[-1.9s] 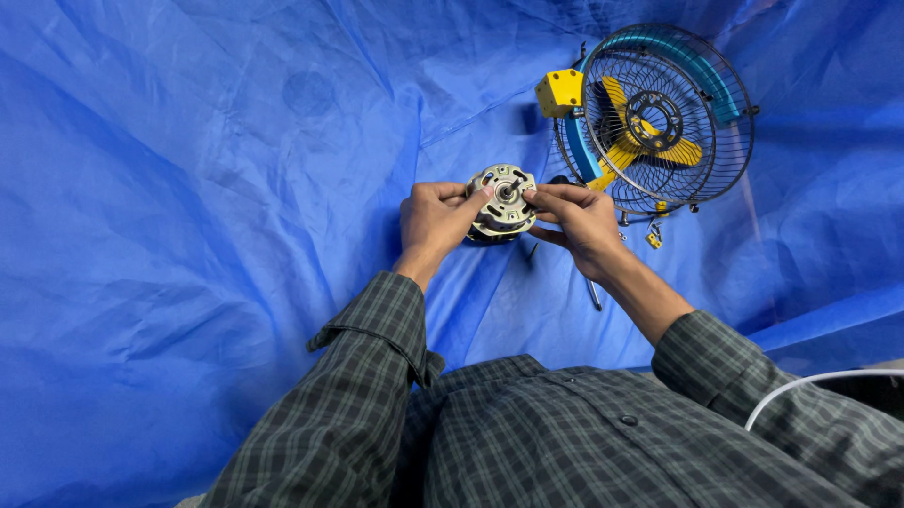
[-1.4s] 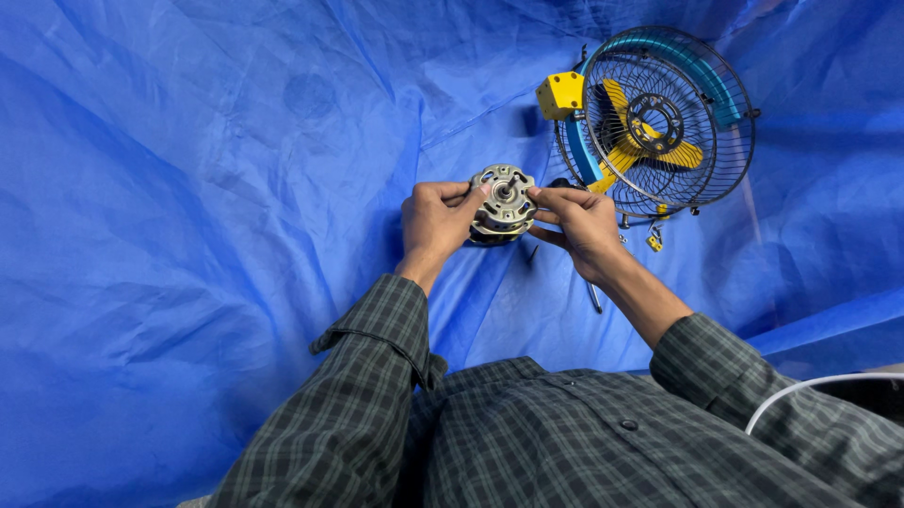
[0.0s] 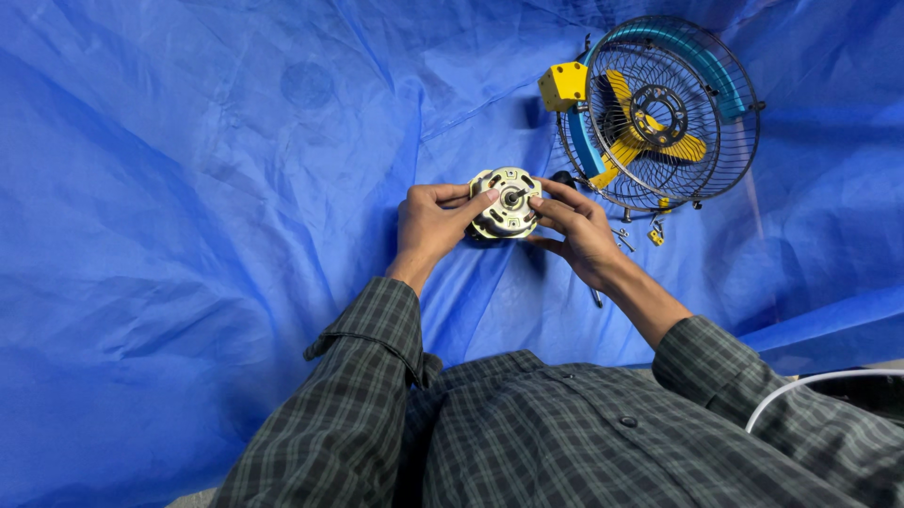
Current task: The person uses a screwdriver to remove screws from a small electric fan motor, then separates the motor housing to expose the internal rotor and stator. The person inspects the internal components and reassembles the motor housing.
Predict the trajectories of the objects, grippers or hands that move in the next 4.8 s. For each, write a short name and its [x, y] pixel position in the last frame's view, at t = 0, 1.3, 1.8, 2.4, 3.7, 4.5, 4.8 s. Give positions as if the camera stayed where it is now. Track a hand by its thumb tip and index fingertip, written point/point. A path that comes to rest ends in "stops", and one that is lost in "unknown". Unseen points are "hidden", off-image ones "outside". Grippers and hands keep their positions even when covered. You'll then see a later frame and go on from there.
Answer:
fan motor body with copper windings and shaft: [504, 214] [498, 214] [494, 214] [495, 206] [512, 183] stops
round slotted metal motor end cover: [507, 199] [500, 197] [494, 197] [476, 200] [475, 179] stops
left hand: [494, 193]/[479, 191] [486, 189]/[469, 208] [474, 183]/[461, 196] [451, 181]/[466, 195] [510, 185]/[482, 174] [499, 182]/[477, 171] [501, 182]/[484, 169]
right hand: [537, 200]/[529, 183] [529, 199]/[518, 198] [524, 201]/[524, 187] [501, 214]/[527, 171] [493, 228]/[508, 154] [510, 233]/[525, 157] [542, 186]/[533, 149]

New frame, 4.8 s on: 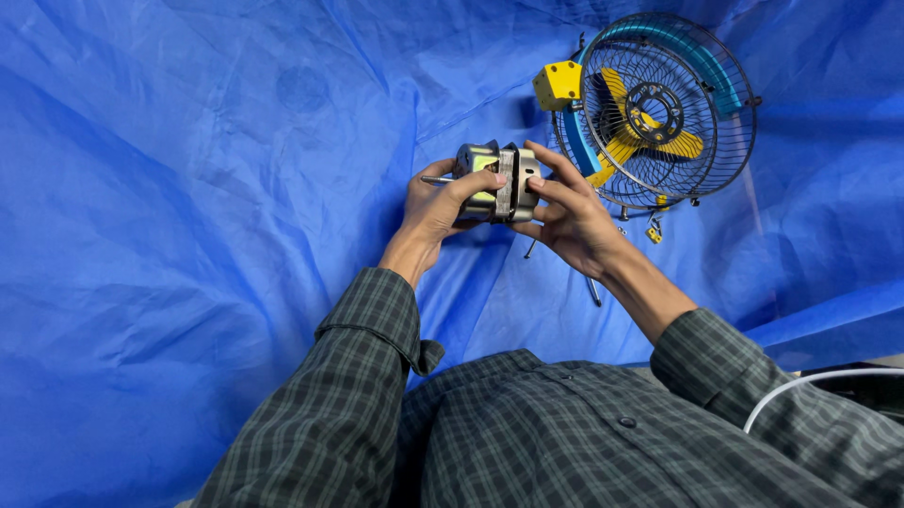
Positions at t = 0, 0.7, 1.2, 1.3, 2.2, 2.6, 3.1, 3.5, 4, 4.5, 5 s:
left hand: [495, 179]/[478, 167] [496, 182]/[487, 170] [494, 182]/[486, 169] [493, 185]/[483, 167] [494, 176]/[493, 167] [489, 171]/[488, 166] [491, 176]/[486, 157] [486, 174]/[480, 156] [483, 183]/[475, 150] [495, 196]/[479, 139] [499, 205]/[482, 141]
right hand: [536, 183]/[528, 146] [534, 190]/[528, 144] [532, 188]/[525, 143] [531, 188]/[525, 142] [534, 210]/[525, 145] [523, 222]/[522, 137] [531, 187]/[521, 136] [530, 184]/[527, 134] [532, 168]/[525, 146] [549, 158]/[521, 173] [542, 157]/[508, 163]

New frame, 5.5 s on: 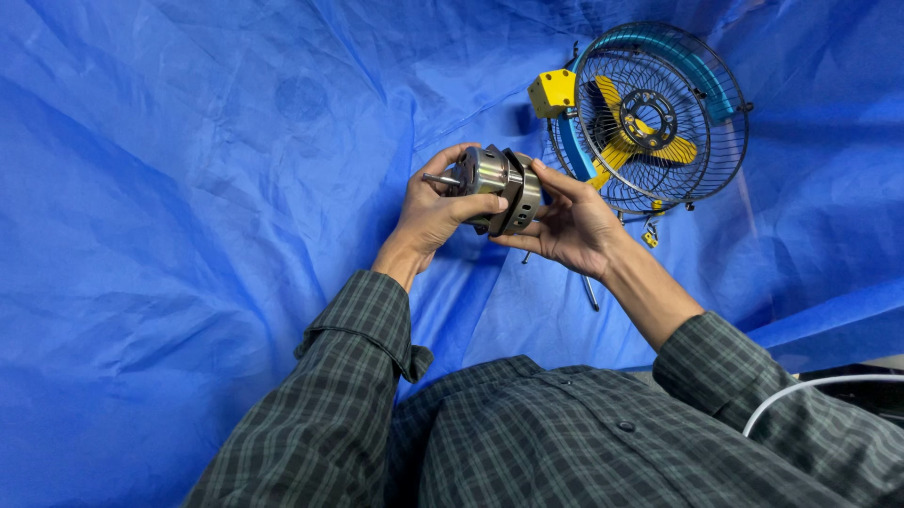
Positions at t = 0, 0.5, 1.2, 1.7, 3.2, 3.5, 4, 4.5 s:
fan motor body with copper windings and shaft: [517, 195] [516, 197] [527, 186] [529, 177] [560, 198] [555, 193] [546, 189] [562, 193]
round slotted metal motor end cover: [480, 179] [481, 182] [493, 177] [488, 172] [450, 218] [439, 220] stops
left hand: [500, 205]/[482, 152] [500, 210]/[484, 155] [522, 195]/[495, 156] [508, 174]/[484, 158] [486, 231]/[456, 168] [530, 165]/[531, 162] [530, 170]/[521, 164] [536, 172]/[547, 162]
right hand: [544, 162]/[511, 164] [540, 169]/[510, 160] [515, 179]/[510, 174] [504, 209]/[525, 154] [600, 185]/[536, 173] [597, 176]/[533, 172] [583, 162]/[529, 173] [600, 154]/[534, 176]

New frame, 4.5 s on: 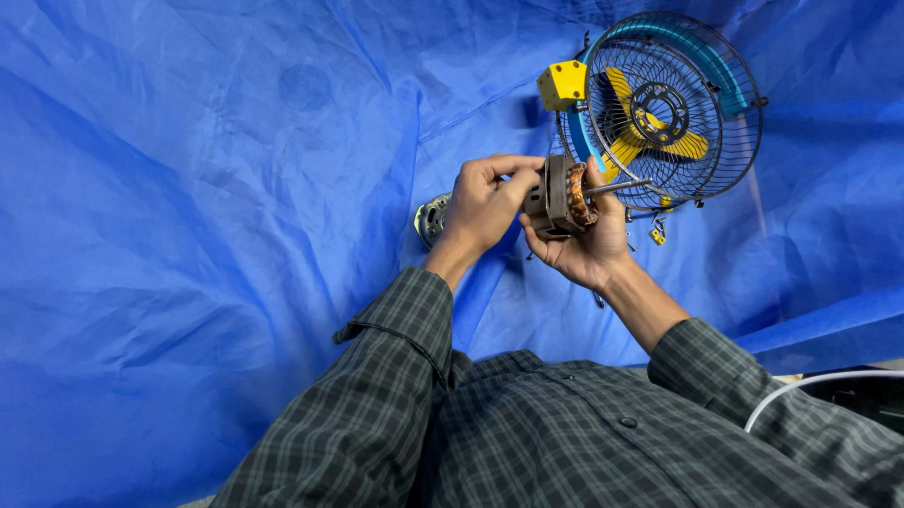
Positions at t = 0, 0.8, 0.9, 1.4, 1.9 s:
fan motor body with copper windings and shaft: [561, 195] [547, 197] [544, 200] [543, 212] [545, 210]
round slotted metal motor end cover: [441, 220] [453, 226] [458, 216] [539, 175] [542, 191]
left hand: [534, 174]/[546, 164] [470, 253]/[448, 199] [475, 249]/[448, 190] [549, 220]/[537, 135] [550, 235]/[544, 149]
right hand: [598, 156]/[533, 178] [577, 158]/[531, 180] [566, 159]/[525, 188] [538, 190]/[519, 193] [605, 154]/[518, 176]

